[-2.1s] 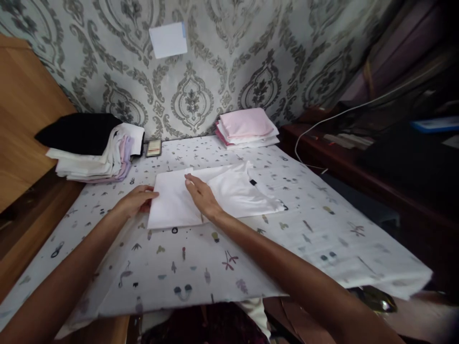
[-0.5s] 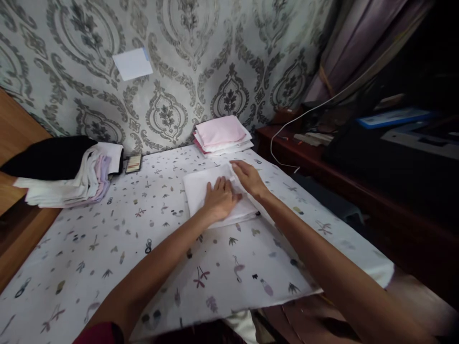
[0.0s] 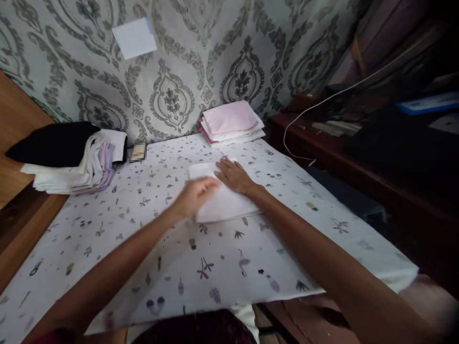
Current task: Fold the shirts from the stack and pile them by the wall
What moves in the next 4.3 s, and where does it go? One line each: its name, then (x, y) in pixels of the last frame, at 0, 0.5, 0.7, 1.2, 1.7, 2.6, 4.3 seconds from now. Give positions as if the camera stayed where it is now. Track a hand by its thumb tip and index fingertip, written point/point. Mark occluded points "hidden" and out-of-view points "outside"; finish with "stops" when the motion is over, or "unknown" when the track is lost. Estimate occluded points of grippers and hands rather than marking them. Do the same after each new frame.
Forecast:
white shirt: (221, 191) (224, 190) (224, 191) (220, 190) (219, 190) (220, 193) (232, 113)
left hand: (215, 189)/(223, 189) (201, 162)/(198, 163) (201, 162)/(195, 163) (198, 214)/(191, 217) (198, 220)/(194, 235) (195, 202)/(193, 203) (139, 141)/(143, 136)
right hand: (216, 172)/(215, 165) (215, 174)/(214, 165) (215, 174)/(213, 165) (203, 174)/(200, 167) (192, 173)/(189, 169) (219, 170)/(226, 167) (229, 127)/(226, 123)

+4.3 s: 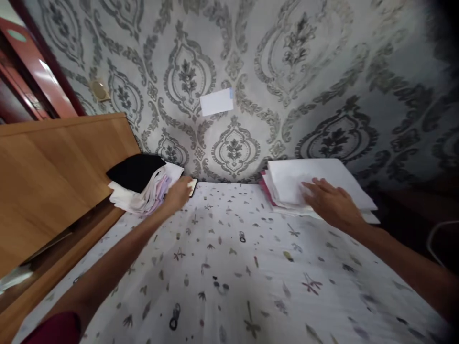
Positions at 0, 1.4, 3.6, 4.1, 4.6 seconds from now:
white shirt: (313, 181) (301, 189) stops
black shirt: (135, 171) (155, 229) outside outside outside
left hand: (191, 188)/(195, 183) (165, 261)/(165, 264) unknown

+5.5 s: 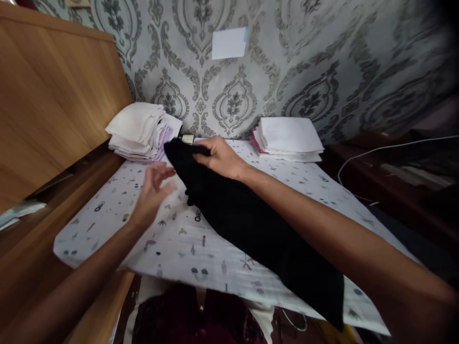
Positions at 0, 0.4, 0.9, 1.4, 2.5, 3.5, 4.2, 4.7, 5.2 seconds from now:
black shirt: (247, 225) (266, 141) (341, 152) (241, 203) (221, 202) (216, 198) (231, 191) (224, 206) (228, 212)
left hand: (178, 180)/(170, 165) (288, 268)/(267, 216) (111, 117)/(124, 123) (163, 107)/(161, 110) (185, 160)/(184, 157) (181, 151)/(180, 150) unknown
right hand: (193, 156)/(196, 160) outside/(359, 5) unknown

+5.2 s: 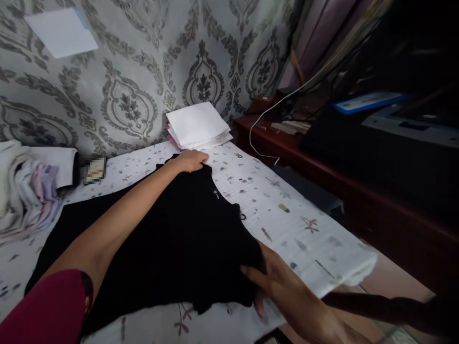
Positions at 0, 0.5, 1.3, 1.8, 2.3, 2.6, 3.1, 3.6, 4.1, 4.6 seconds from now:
black shirt: (161, 244) (157, 243) (134, 244) (144, 235) (156, 239) (156, 242) (154, 244) (153, 245) (151, 246) (161, 238)
left hand: (199, 166)/(203, 166) (208, 189)/(212, 181) (213, 309)/(209, 290) (179, 264)/(187, 249) (74, 231)/(72, 219) (81, 212)/(84, 201) (74, 209)/(76, 207) (60, 220)/(72, 218) (67, 223)/(74, 214) (97, 218)/(92, 204)
right hand: (236, 269)/(228, 246) (250, 252)/(244, 245) (243, 317)/(231, 300) (215, 283)/(217, 282) (185, 184)/(186, 178) (189, 157)/(189, 158) (189, 158)/(189, 155) (207, 183)/(200, 186) (202, 175)/(192, 179) (176, 187)/(177, 175)

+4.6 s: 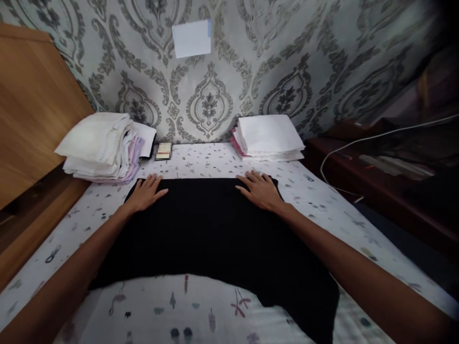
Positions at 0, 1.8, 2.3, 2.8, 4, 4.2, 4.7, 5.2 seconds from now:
black shirt: (208, 227) (199, 210) (203, 211) (202, 210) (204, 210) (208, 214) (208, 210) (189, 208)
left hand: (165, 189)/(160, 177) (129, 218)/(127, 216) (131, 213)/(129, 212) (155, 224)/(155, 204) (233, 179)/(234, 179) (265, 176)/(269, 173) (258, 172)/(261, 169) (205, 178)/(211, 177)
right hand: (237, 187)/(237, 177) (293, 216)/(293, 215) (296, 226)/(297, 215) (259, 224)/(257, 203) (306, 236)/(313, 240) (305, 236)/(316, 243) (293, 224)/(299, 225) (230, 233)/(221, 238)

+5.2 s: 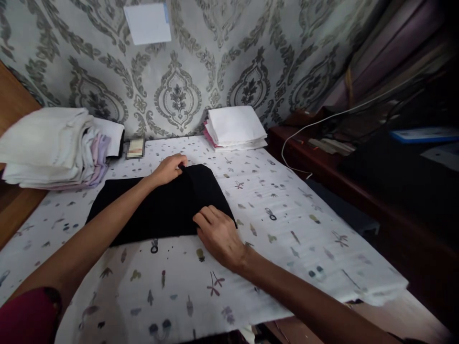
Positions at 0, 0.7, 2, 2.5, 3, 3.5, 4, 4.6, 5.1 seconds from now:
black shirt: (165, 204) (161, 208) (141, 211) (140, 212) (138, 210) (134, 208) (132, 210) (118, 204) (119, 211)
left hand: (179, 171)/(185, 170) (201, 176)/(202, 164) (139, 168)/(159, 178) (147, 190)/(146, 180) (146, 190)/(143, 180) (156, 189)/(157, 176) (161, 194)/(156, 181) (99, 178)/(110, 188) (98, 202)/(99, 194)
right hand: (203, 221)/(195, 227) (176, 234)/(171, 225) (152, 199)/(147, 181) (157, 205)/(154, 199) (148, 230)/(146, 223) (162, 233)/(146, 229) (165, 210)/(175, 197) (93, 222)/(88, 200) (116, 191)/(109, 186)

